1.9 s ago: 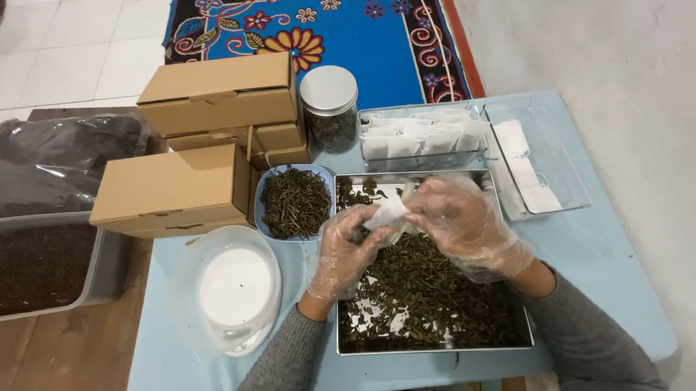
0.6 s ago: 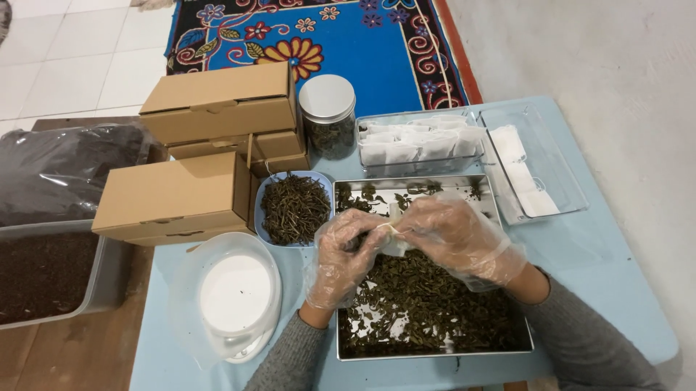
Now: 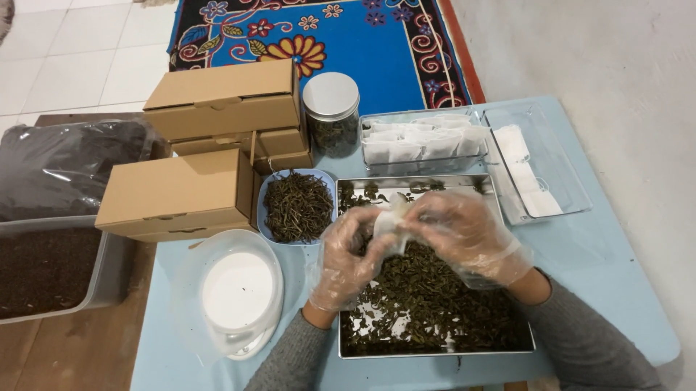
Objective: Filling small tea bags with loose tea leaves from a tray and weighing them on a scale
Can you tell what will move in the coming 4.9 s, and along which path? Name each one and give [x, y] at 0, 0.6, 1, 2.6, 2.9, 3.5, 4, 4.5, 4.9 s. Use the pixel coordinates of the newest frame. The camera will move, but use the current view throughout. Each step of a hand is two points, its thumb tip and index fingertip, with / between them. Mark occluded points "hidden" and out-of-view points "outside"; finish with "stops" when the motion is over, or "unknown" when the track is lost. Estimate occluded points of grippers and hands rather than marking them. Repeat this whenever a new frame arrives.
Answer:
white filled tea bag: [389, 228] [397, 230] [396, 231] [227, 306] [227, 306] [227, 306] [242, 302] [287, 197] [379, 141]
left hand: [393, 233]/[389, 221] [407, 242]/[399, 238] [404, 243]/[397, 238] [370, 219]/[353, 192] [352, 217]/[316, 181] [355, 216]/[314, 182] [364, 209]/[319, 175] [298, 219]/[283, 222] [362, 213]/[319, 178]
right hand: [403, 222]/[405, 225] [403, 216]/[403, 212] [416, 218]/[421, 219] [304, 193]/[286, 175] [335, 175]/[323, 150] [286, 202]/[269, 174] [237, 311]/[205, 256] [334, 188]/[316, 162] [389, 140]/[394, 133]

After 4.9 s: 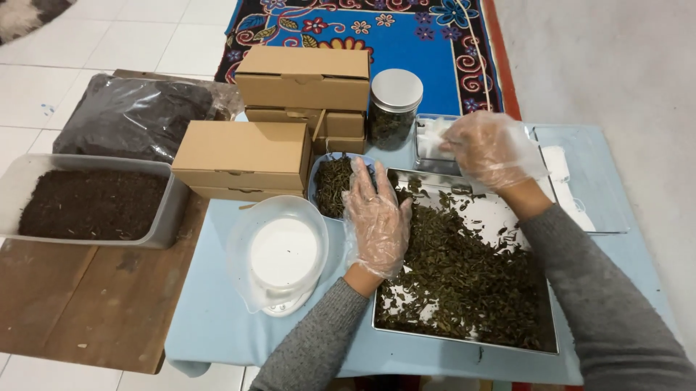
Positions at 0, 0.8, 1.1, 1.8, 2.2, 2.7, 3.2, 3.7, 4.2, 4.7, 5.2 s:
white drawstring tea bag: hidden hidden hidden hidden hidden hidden hidden hidden [568, 130] [572, 167] [559, 168]
left hand: [410, 202]/[376, 162] [410, 203]/[379, 162] [411, 196]/[381, 163] [409, 190]/[391, 160] stops
right hand: [444, 139]/[451, 133] [479, 135]/[486, 120] [567, 147]/[567, 154] [561, 171]/[558, 185] [588, 145]/[588, 151] [604, 138]/[605, 140] [576, 162]/[565, 152] [570, 178]/[574, 154] [603, 133]/[597, 142] [589, 159]/[581, 157] [562, 170]/[567, 173]

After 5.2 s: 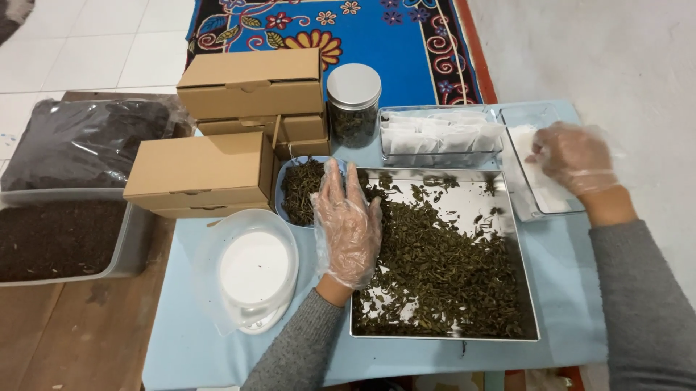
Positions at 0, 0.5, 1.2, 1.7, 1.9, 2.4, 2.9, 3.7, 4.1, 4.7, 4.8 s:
white drawstring tea bag: [530, 150] [541, 131] [549, 122] [552, 117] [550, 120] [570, 128] [566, 117] [424, 185] [394, 214] [423, 179] [405, 185]
left hand: [372, 197]/[350, 166] [383, 196]/[370, 166] [382, 196]/[369, 166] [382, 198]/[368, 166] [381, 198]/[369, 167] [382, 198]/[370, 167] [383, 199]/[370, 167] [392, 212]/[403, 193] [396, 208]/[395, 200] [408, 212]/[390, 199] [408, 212]/[404, 208]
right hand: [533, 152]/[537, 154] [552, 124]/[568, 112] [569, 117]/[571, 126] [571, 115]/[576, 119] [570, 118]/[574, 122] [590, 133]/[575, 126] [584, 118]/[588, 122] [464, 172]/[479, 164] [437, 185]/[434, 190] [437, 185]/[437, 188] [420, 197]/[421, 198]

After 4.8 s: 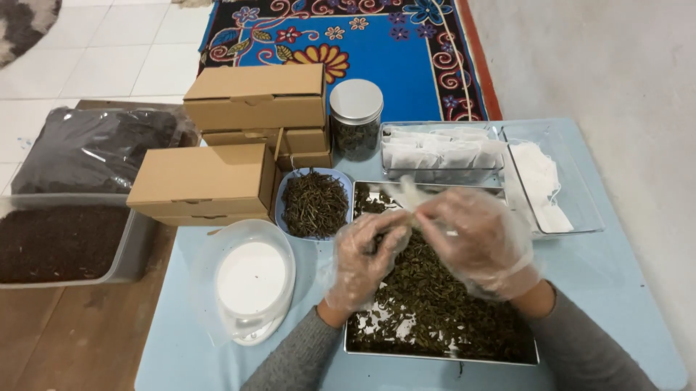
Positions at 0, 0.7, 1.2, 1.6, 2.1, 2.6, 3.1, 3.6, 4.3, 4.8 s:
white drawstring tea bag: [403, 199] [400, 212] [401, 216] [401, 218] [407, 225] [405, 215] [402, 230] [412, 236] [410, 235] [403, 229]
left hand: [406, 226]/[402, 221] [406, 227]/[404, 227] [414, 228]/[409, 223] [410, 229]/[405, 225] [409, 225]/[407, 224] [407, 226]/[402, 225] [416, 238]/[397, 197] [436, 259]/[413, 223] [422, 239]/[412, 228] [412, 241]/[407, 215]
right hand: [419, 212]/[420, 213] [404, 232]/[407, 227] [421, 225]/[424, 234] [415, 229]/[423, 230] [409, 235]/[407, 229] [418, 218]/[415, 222] [418, 225]/[407, 227] [422, 231]/[421, 228] [420, 228]/[418, 222] [442, 223]/[436, 223]

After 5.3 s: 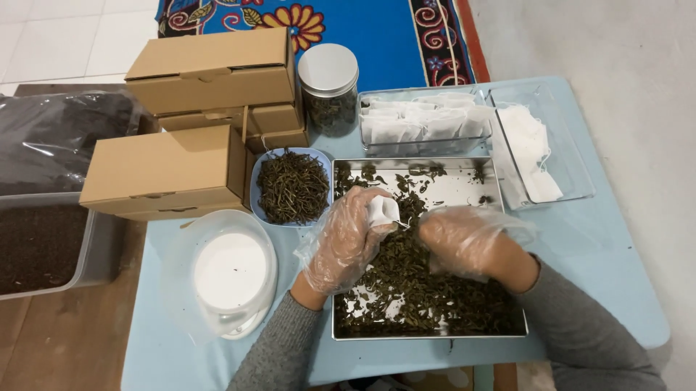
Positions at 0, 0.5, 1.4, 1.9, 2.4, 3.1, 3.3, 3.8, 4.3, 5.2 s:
white drawstring tea bag: [383, 213] [381, 212] [391, 221] [400, 230] [396, 229] [383, 223] [387, 226] [387, 225] [387, 225] [393, 237]
pinch of loose tea leaves: hidden [431, 198] [435, 207] [417, 227] [413, 217] [394, 220] [399, 223] hidden hidden hidden
left hand: [392, 227]/[384, 198] [397, 224]/[384, 196] [396, 230]/[390, 204] [407, 244]/[403, 216] [402, 249]/[399, 212] [391, 234]/[387, 199] [392, 238]/[391, 205] [394, 240]/[389, 206] [398, 241]/[389, 209] [385, 218]/[388, 215]
right hand: [424, 258]/[431, 246] [402, 251]/[400, 271] [433, 212]/[427, 214] [427, 221]/[420, 225] [423, 208]/[417, 207] [405, 215]/[405, 211] [407, 220]/[406, 219] [424, 210]/[426, 222] [408, 224]/[411, 219] [400, 235]/[393, 226]

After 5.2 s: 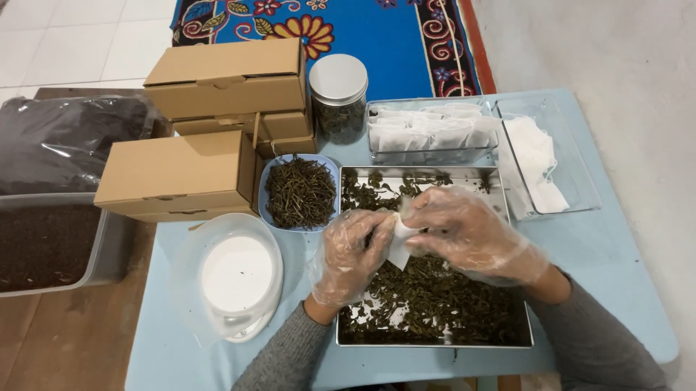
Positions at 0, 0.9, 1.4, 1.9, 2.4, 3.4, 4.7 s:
white drawstring tea bag: [400, 241] [400, 242] [402, 215] [400, 226] [387, 213] [386, 211] [402, 224]
left hand: [394, 222]/[396, 219] [392, 223]/[394, 224] [405, 231]/[402, 203] [411, 233]/[407, 224] [395, 220]/[390, 211] [393, 221]/[386, 210] [401, 227]/[393, 218]
right hand: [408, 239]/[401, 230] [407, 240]/[414, 249] [410, 227]/[410, 235] [421, 229]/[410, 232] [457, 198]/[439, 206] [428, 222]/[417, 232] [436, 204]/[434, 204]

